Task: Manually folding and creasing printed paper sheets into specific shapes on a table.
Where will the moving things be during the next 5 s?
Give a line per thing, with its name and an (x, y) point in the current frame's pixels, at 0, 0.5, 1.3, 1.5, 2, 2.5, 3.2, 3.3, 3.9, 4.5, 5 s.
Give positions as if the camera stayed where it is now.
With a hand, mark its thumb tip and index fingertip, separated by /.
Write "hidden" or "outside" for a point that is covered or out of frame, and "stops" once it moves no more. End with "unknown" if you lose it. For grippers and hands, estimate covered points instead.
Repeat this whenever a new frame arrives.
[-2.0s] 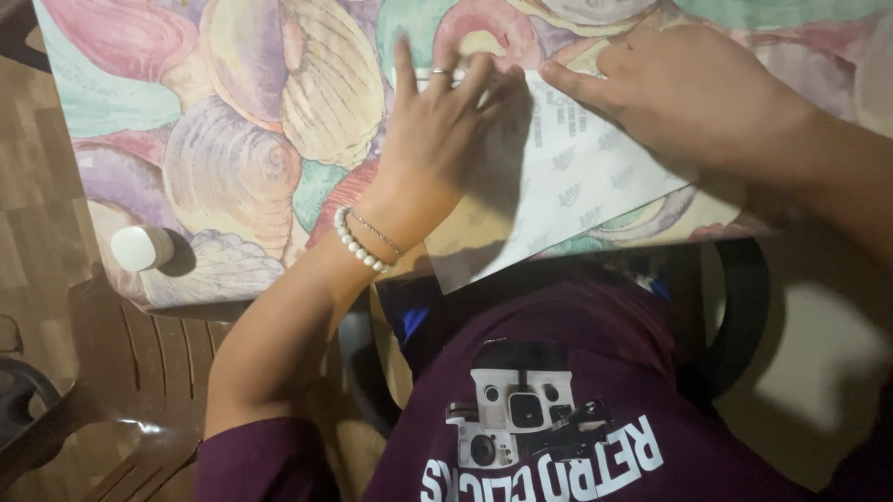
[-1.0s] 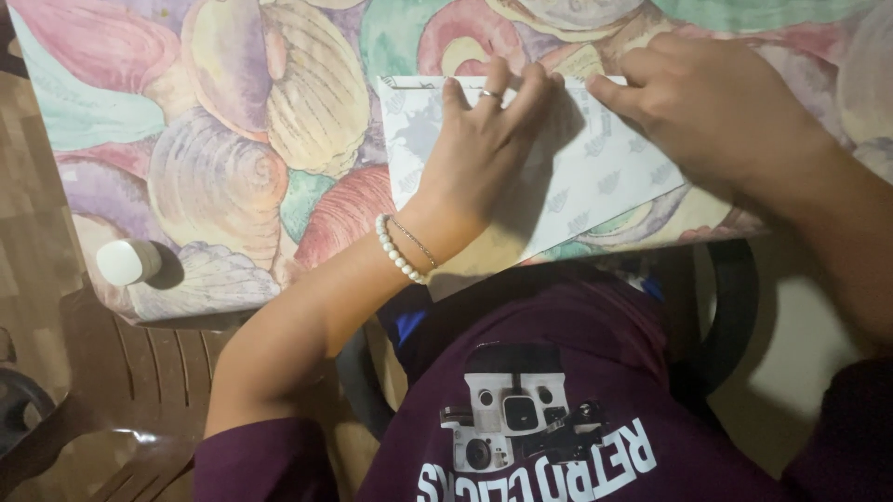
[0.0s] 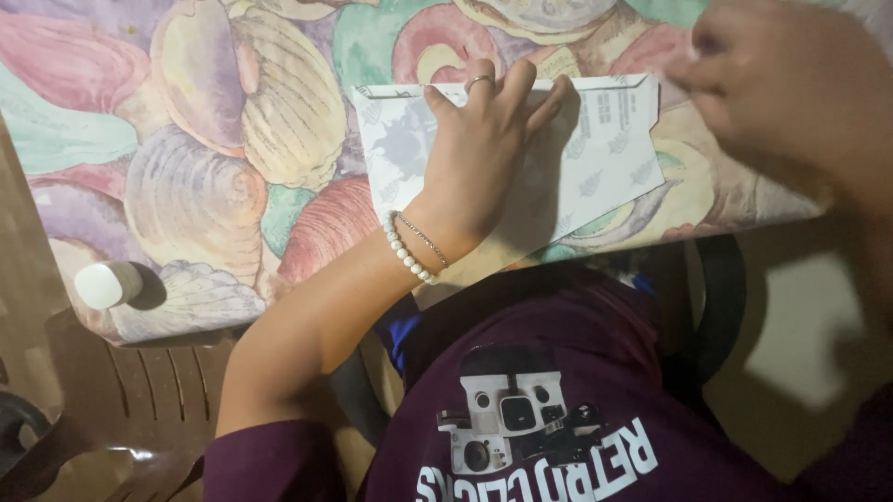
white printed paper sheet: (502, 176) (506, 179) (504, 175) (497, 179) (494, 177) (585, 133) (538, 64) (540, 69) (517, 146) (515, 148) (508, 131)
left hand: (507, 141)/(560, 76) (500, 140)/(542, 76) (436, 144)/(436, 81) (431, 134)/(440, 80) (534, 100)/(559, 76) (543, 63)/(539, 61) (395, 140)/(396, 86) (405, 186)/(336, 100) (376, 151)/(377, 137) (353, 158)/(364, 154) (324, 159)/(333, 147)
right hand: (679, 87)/(658, 69) (649, 119)/(579, 76) (704, 97)/(643, 79) (710, 102)/(676, 58) (717, 124)/(718, 92) (741, 121)/(797, 53) (657, 67)/(672, 76) (739, 23)/(740, 15) (526, 60)/(526, 59) (616, 106)/(687, 43) (635, 85)/outside

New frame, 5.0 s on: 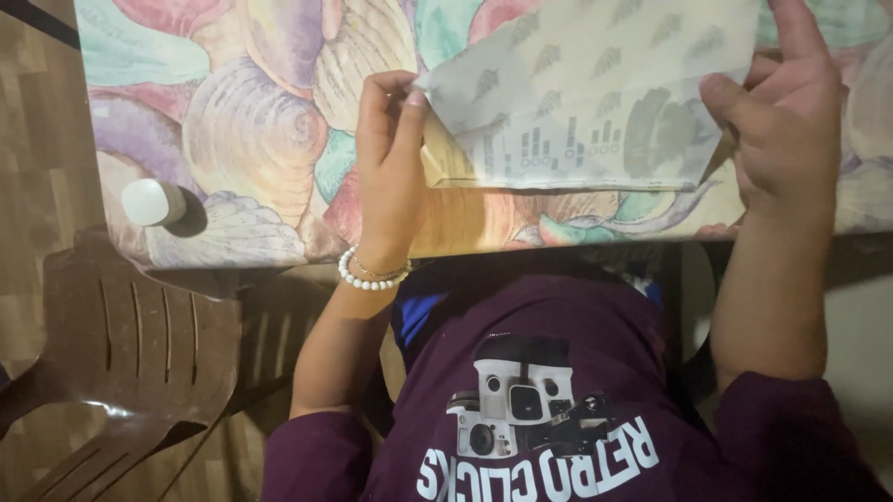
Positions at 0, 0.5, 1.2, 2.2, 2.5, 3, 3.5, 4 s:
white printed paper sheet: (586, 100) (595, 98) (576, 110) (624, 121) (625, 124) (611, 124) (604, 125) (604, 128)
left hand: (417, 97)/(426, 88) (429, 119)/(436, 73) (423, 119)/(439, 86) (465, 195)/(471, 190) (465, 194)/(471, 193) (458, 186)/(469, 193) (470, 193)/(482, 184) (466, 193)/(479, 194)
right hand: (702, 79)/outside (696, 57)/outside (536, 231)/(538, 203) (523, 236)/(527, 206) (523, 195)/(521, 183) (525, 181)/(525, 178) (557, 183)/(552, 177) (601, 175)/(594, 169)

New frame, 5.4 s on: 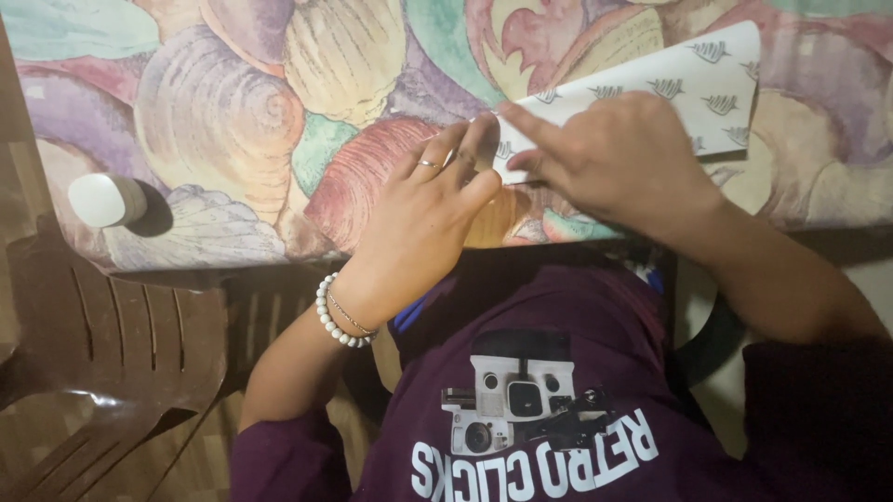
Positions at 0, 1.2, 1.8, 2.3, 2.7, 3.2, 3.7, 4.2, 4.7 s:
white printed paper sheet: (614, 114) (604, 120) (608, 119) (607, 117) (605, 122) (600, 120) (604, 117) (600, 120) (606, 130)
left hand: (452, 198)/(475, 196) (495, 189)/(517, 182) (490, 184)/(504, 187) (486, 192)/(493, 193) (492, 196)/(491, 200) (498, 203)/(534, 181) (502, 194)/(529, 185) (492, 203)/(522, 188) (473, 200)/(498, 191)
right hand: (519, 169)/(512, 106) (673, 158)/(647, 156) (661, 160)/(656, 158) (570, 173)/(557, 101) (711, 58)/(709, 45) (653, 170)/(626, 163) (663, 165)/(638, 161) (618, 110)/(602, 79) (688, 87)/(705, 40)

